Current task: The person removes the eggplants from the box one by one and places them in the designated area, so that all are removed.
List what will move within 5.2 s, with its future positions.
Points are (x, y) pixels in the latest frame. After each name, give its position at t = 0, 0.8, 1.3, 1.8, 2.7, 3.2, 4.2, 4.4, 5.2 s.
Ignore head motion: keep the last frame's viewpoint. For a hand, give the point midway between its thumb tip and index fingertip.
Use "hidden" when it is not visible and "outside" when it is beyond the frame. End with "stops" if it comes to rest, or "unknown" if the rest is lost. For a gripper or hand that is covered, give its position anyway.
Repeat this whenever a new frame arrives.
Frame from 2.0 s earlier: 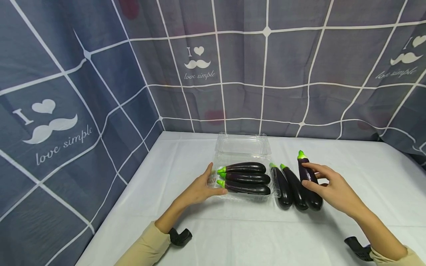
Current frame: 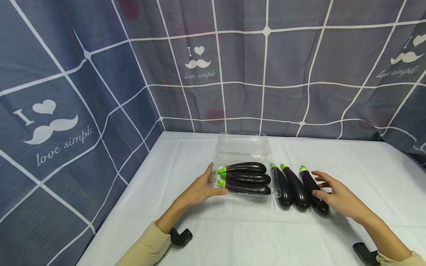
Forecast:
dark purple eggplant with green stem: (314, 191) (311, 188) (306, 187) stops
right hand: (312, 183) (311, 186) (314, 184) (313, 184) (296, 172) (270, 165) (238, 162) (237, 162) (237, 168)

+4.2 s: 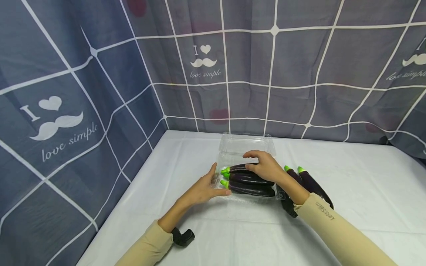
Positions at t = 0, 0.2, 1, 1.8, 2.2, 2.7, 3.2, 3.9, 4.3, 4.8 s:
dark purple eggplant with green stem: (244, 168) (244, 168) (244, 169) (244, 169) (243, 163) (249, 152) (250, 153) (255, 160) (257, 161) (259, 163)
right hand: (243, 162) (242, 163) (242, 169) (240, 169) (239, 163) (244, 150) (245, 149) (249, 155) (252, 157) (253, 159)

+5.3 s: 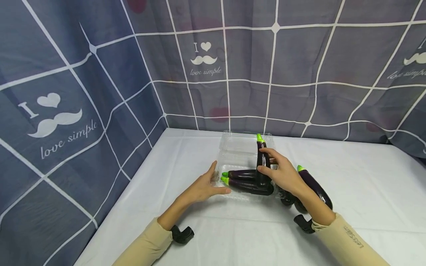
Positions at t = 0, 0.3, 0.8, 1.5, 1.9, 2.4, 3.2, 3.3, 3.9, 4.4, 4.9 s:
dark purple eggplant with green stem: (263, 163) (270, 165) (288, 169) (329, 181) (342, 185) (338, 190) (332, 191) stops
right hand: (258, 158) (264, 161) (282, 164) (323, 173) (335, 177) (332, 183) (330, 185) (329, 185) (332, 195) (331, 194) (334, 191)

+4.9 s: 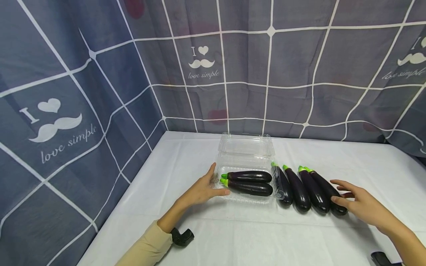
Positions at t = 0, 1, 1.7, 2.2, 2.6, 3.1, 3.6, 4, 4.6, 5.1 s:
right hand: (332, 191) (328, 188) (311, 185) (296, 184) (284, 179) (266, 177) (249, 170) (241, 171) (242, 176) (242, 175)

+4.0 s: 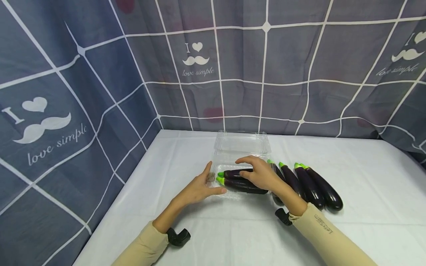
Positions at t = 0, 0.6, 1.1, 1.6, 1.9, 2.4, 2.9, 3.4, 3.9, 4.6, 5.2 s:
dark purple eggplant with green stem: (242, 174) (243, 172) (243, 172) (243, 171) (243, 172) (243, 172) (243, 169) (244, 160) (248, 157) (251, 156) (260, 164)
right hand: (237, 169) (238, 175) (238, 173) (238, 174) (238, 175) (239, 175) (238, 172) (238, 161) (244, 155) (247, 153) (257, 158)

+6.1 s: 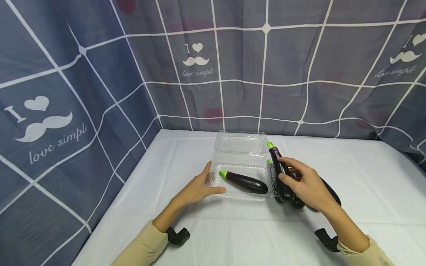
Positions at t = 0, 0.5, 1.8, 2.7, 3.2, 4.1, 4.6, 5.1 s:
dark purple eggplant with green stem: (280, 173) (301, 178) (344, 184) (338, 187) stops
right hand: (278, 167) (298, 172) (341, 177) (336, 183) (335, 184) (339, 187) (339, 187) (338, 181)

